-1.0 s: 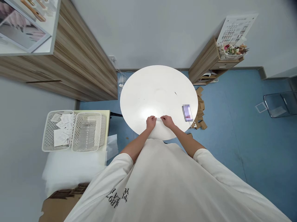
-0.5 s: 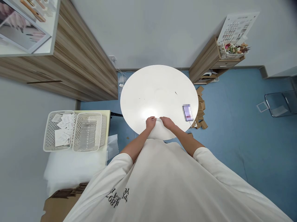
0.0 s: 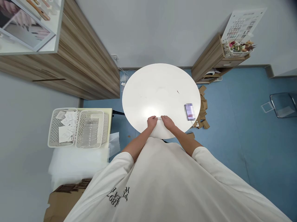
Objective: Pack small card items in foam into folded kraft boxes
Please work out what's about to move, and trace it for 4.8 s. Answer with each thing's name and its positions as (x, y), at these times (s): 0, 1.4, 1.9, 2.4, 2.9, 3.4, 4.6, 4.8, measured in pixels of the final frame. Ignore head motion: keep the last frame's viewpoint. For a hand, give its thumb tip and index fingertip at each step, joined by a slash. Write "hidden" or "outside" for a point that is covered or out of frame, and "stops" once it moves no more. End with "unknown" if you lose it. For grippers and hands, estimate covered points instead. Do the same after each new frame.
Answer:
clear plastic hinged case: (159, 119) (159, 113) stops
small white card: hidden hidden hidden hidden hidden hidden (58, 118) (49, 121)
left hand: (157, 118)/(156, 116) (155, 124)/(154, 119) (142, 127)/(140, 123) (119, 133)/(119, 129) (86, 138)/(85, 133) (70, 129)/(69, 125) (57, 119)/(60, 117) (49, 121)/(53, 119)
right hand: (163, 121)/(161, 119) (165, 122)/(163, 119) (154, 120)/(150, 118) (127, 127)/(124, 126) (95, 132)/(92, 132) (82, 128)/(80, 128) (83, 123)/(83, 123) (86, 123)/(85, 122)

